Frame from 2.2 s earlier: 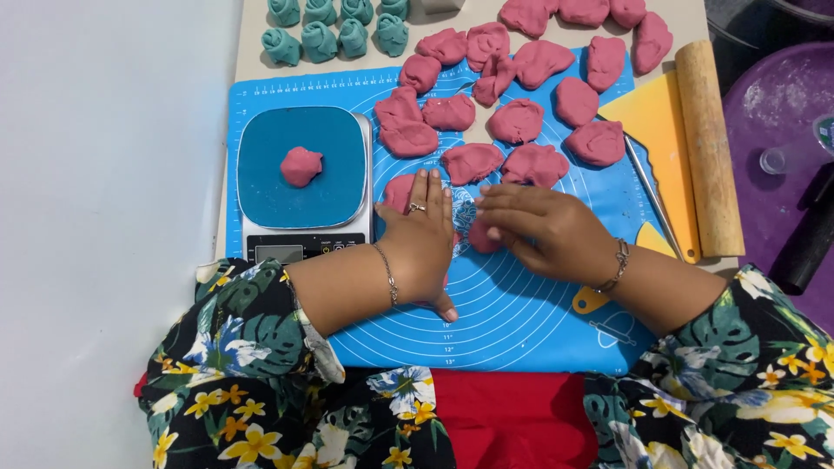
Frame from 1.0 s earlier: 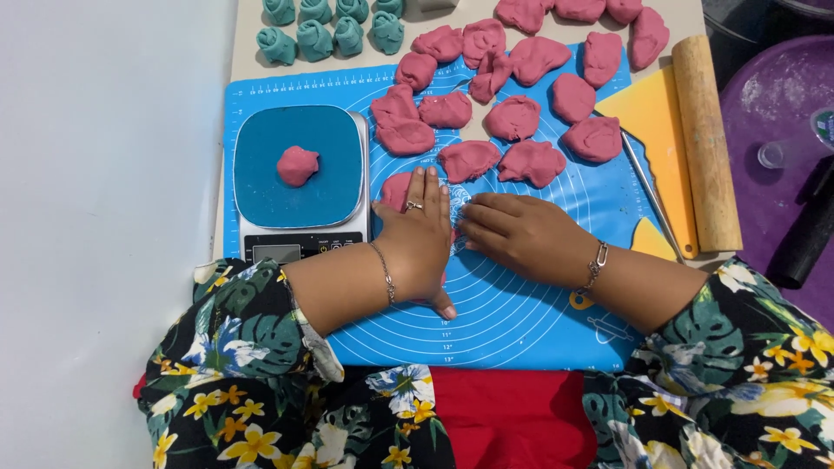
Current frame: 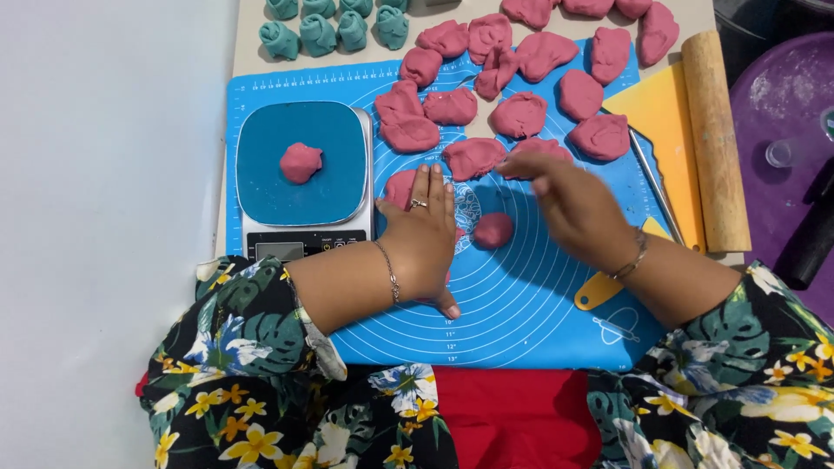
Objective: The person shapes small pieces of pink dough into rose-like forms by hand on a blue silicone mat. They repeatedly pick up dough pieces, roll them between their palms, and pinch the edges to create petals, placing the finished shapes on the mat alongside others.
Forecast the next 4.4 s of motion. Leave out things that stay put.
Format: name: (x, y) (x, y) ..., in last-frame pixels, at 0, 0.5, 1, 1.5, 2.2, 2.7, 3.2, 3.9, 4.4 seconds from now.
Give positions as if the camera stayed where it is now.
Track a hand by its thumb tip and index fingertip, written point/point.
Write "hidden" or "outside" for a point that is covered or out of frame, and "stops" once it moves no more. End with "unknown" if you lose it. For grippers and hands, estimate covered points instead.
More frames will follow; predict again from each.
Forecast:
right hand: (532, 183)/(504, 161) (505, 258)/(480, 249) (501, 236)/(480, 209) (489, 249)/(467, 210) (504, 264)/(481, 241) (504, 253)/(483, 218) (499, 242)/(485, 205) (503, 272)/(470, 239) (509, 238)/(493, 214)

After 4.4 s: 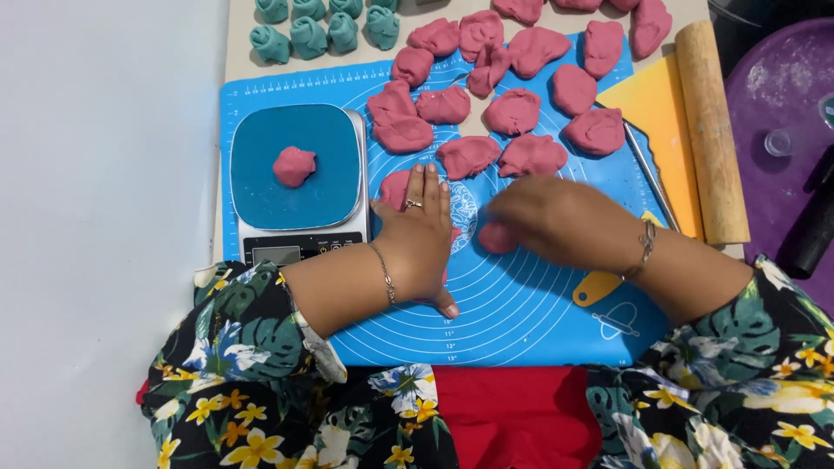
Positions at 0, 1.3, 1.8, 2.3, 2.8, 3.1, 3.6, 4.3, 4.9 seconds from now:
smooth pink dough ball: (496, 237) (496, 232) (485, 224) (495, 213) (497, 212) (497, 212) (495, 214) (494, 218) (492, 222)
right hand: (504, 235)/(487, 211) (490, 243)/(464, 218) (478, 236)/(466, 195) (506, 224)/(486, 196) (530, 190)/(517, 183) (530, 190)/(508, 178) (501, 222)/(483, 205) (508, 253)/(484, 216) (492, 242)/(484, 202)

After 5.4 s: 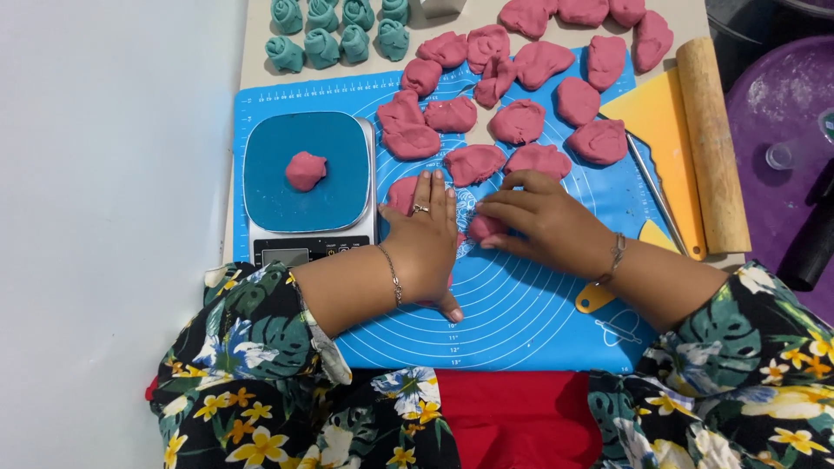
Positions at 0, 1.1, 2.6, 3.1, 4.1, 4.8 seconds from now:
right hand: (486, 245)/(478, 209) (499, 245)/(480, 219) (495, 253)/(474, 235) (508, 261)/(485, 243) (503, 245)/(484, 221) (506, 274)/(481, 255)

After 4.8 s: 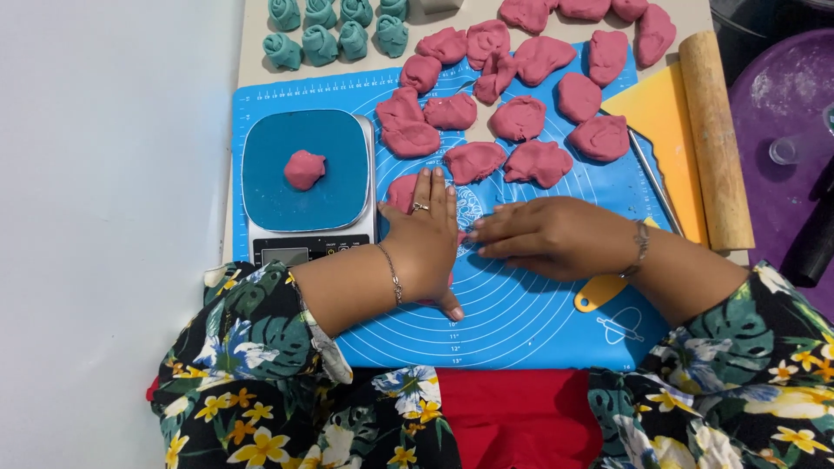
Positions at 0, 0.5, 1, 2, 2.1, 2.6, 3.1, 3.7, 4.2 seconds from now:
right hand: (506, 272)/(481, 253) (501, 258)/(480, 229) (493, 248)/(477, 217) (485, 251)/(470, 224) (491, 262)/(471, 240) (503, 265)/(481, 244) (517, 256)/(491, 239) (494, 252)/(480, 209) (505, 238)/(486, 212)

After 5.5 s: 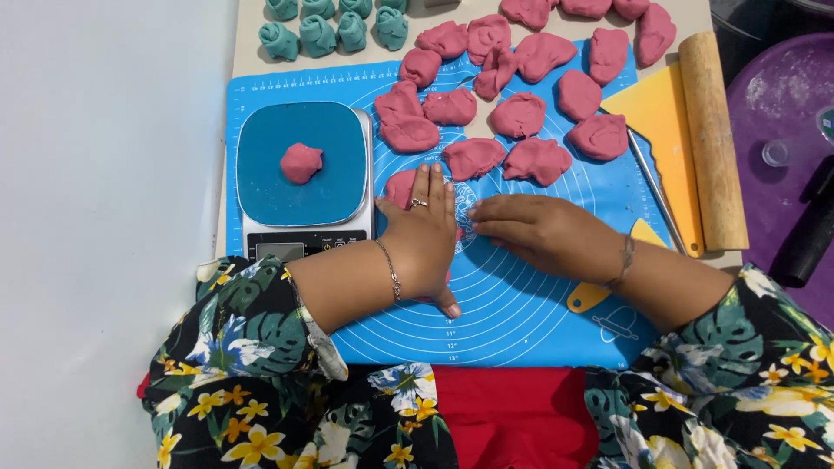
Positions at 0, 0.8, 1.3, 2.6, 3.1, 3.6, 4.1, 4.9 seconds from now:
smooth pink dough ball: hidden (510, 228) (663, 74) outside stops
left hand: (462, 318)/(448, 190) (464, 319)/(449, 191) (459, 322)/(455, 183) (461, 323)/(457, 185) (462, 321)/(457, 183) (462, 319)/(456, 183) (463, 318)/(457, 183) (439, 199)/(437, 195)
right hand: (496, 246)/(476, 226) (508, 246)/(496, 214) (638, 106)/(645, 67) outside outside/(762, 43) (670, 135)/(717, 133) (675, 105)/(745, 68) (526, 236)/(516, 203)

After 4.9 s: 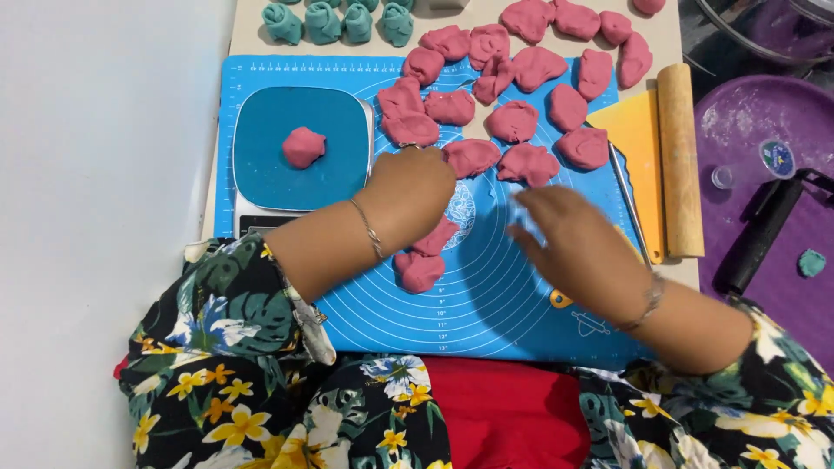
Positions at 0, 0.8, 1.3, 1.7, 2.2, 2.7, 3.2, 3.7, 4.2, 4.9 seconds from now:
lumpy pink dough piece: (418, 271) (426, 258) (431, 251) (458, 253) (490, 214) (490, 218) (497, 251) (502, 234) (488, 199) (478, 212)
left hand: (432, 192)/(430, 188) (435, 222)/(434, 178) (440, 233)/(428, 180) (470, 187)/(460, 184) (486, 175)/(514, 187) (497, 209)/(488, 213) (513, 239)/(486, 245) (511, 238)/(532, 198) (483, 199)/(488, 174) (516, 235)/(504, 187)
right hand: (516, 231)/(507, 199) (430, 296)/(405, 284) (448, 292)/(435, 285) (477, 275)/(464, 270) (508, 226)/(506, 190) (479, 244)/(503, 191) (480, 267)/(495, 235) (491, 244)/(490, 222) (498, 233)/(497, 181) (483, 247)/(494, 200)

